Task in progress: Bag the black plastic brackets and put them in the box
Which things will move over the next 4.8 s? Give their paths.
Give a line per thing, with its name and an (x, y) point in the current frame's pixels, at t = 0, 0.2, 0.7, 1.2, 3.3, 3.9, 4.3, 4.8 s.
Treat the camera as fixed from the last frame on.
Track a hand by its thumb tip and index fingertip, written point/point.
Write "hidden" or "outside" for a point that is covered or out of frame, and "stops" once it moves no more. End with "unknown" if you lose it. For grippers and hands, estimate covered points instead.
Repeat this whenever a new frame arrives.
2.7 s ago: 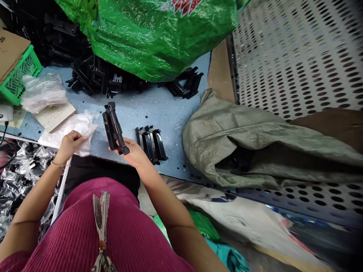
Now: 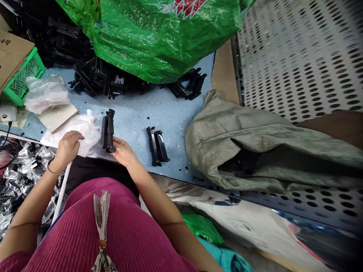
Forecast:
pair of black plastic brackets: (108, 131) (101, 149) (81, 149) hidden hidden hidden hidden hidden
pair of black plastic brackets: hidden hidden hidden hidden hidden hidden (118, 106) (129, 113)
small clear plastic bag: (86, 138) (85, 134) (80, 145) hidden hidden hidden hidden hidden
left hand: (78, 140)/(83, 140) (80, 138)/(85, 128) (85, 178)/(92, 166) (32, 162)/(30, 164) unknown
right hand: (107, 143)/(107, 142) (106, 156)/(102, 159) (93, 167)/(88, 159) (161, 153)/(162, 151) (99, 159)/(97, 155) (114, 98)/(114, 97) (122, 117)/(121, 120) (153, 135)/(153, 132)

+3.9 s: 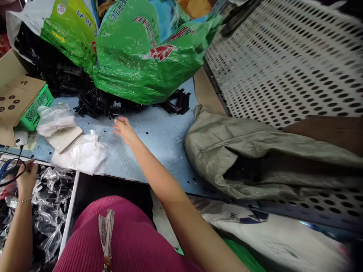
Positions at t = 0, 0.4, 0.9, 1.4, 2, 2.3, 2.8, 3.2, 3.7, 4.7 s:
pair of black plastic brackets: hidden (120, 126) (130, 132) (137, 147) (130, 151) (132, 158) (135, 156) (139, 153) (151, 155) (151, 155)
pair of black plastic brackets: hidden hidden (148, 138) (154, 137) (154, 137) (152, 136) (137, 143) (122, 150) (126, 158) (129, 152)
left hand: (39, 163)/(37, 162) (112, 145)/(109, 139) (129, 145)/(121, 131) (137, 152)/(132, 146) (123, 145)/(123, 149) (126, 154)/(120, 154) unknown
right hand: (115, 119)/(115, 118) (124, 135)/(123, 137) (155, 150)/(155, 148) (138, 164)/(133, 166) (125, 174)/(128, 182) (154, 142)/(153, 141) (150, 155)/(141, 151) (131, 162)/(129, 169) (138, 136)/(135, 133) (123, 163)/(125, 169)

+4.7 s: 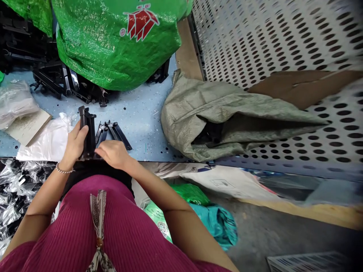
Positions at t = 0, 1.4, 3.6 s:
pair of black plastic brackets: hidden (105, 143) (125, 142)
pair of black plastic brackets: hidden (87, 131) (113, 138)
right hand: (95, 148)/(101, 151) (98, 135)/(101, 142) (102, 156)/(101, 141)

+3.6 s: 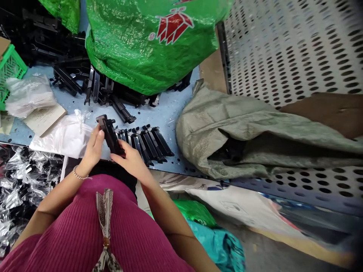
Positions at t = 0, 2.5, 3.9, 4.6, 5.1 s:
pair of black plastic brackets: (138, 146) (138, 146) (138, 146) (133, 146) (115, 140)
pair of black plastic brackets: (125, 139) (112, 145) (64, 149) hidden hidden
left hand: (100, 133)/(102, 128) (30, 159)/(31, 158) (72, 182)/(78, 169) (37, 153)/(34, 156) (77, 140)/(77, 143)
right hand: (112, 156)/(112, 141) (119, 155)/(120, 149) (76, 170)/(72, 164) (133, 153)/(133, 152) (113, 151)/(108, 152)

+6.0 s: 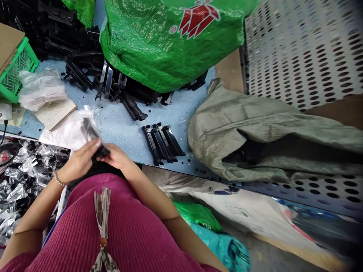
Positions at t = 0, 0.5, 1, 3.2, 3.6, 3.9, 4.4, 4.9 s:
pair of black plastic brackets: (172, 141) (172, 141) (172, 141) (168, 143) (167, 140) (134, 140) (93, 125) (83, 129)
small clear plastic bag: hidden hidden hidden hidden hidden (83, 131) (79, 135) (78, 138)
right hand: (95, 147)/(94, 151) (136, 145)/(131, 139) (160, 154)/(161, 150) (176, 145)/(177, 141) (170, 150)/(169, 150) (134, 151)/(131, 148) (93, 135)/(94, 137) (88, 140)/(89, 142)

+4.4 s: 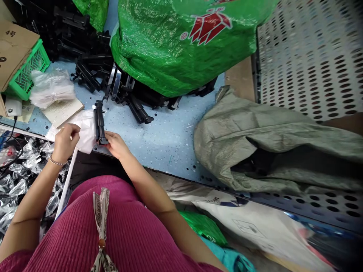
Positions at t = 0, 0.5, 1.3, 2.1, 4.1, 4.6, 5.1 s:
pair of black plastic brackets: (100, 123) (90, 127) (99, 122) (112, 138) hidden hidden hidden
pair of black plastic brackets: (140, 110) (140, 110) (140, 110) (140, 110) (143, 115) (121, 135) (122, 129)
left hand: (80, 134)/(82, 134) (81, 135)/(77, 123) (84, 136)/(74, 131) (78, 133)/(84, 124) unknown
right hand: (99, 134)/(99, 136) (93, 138)/(94, 141) (96, 135)/(95, 136) (108, 150)/(106, 153) (147, 124)/(145, 126) (138, 128)/(136, 125) (127, 130)/(127, 136)

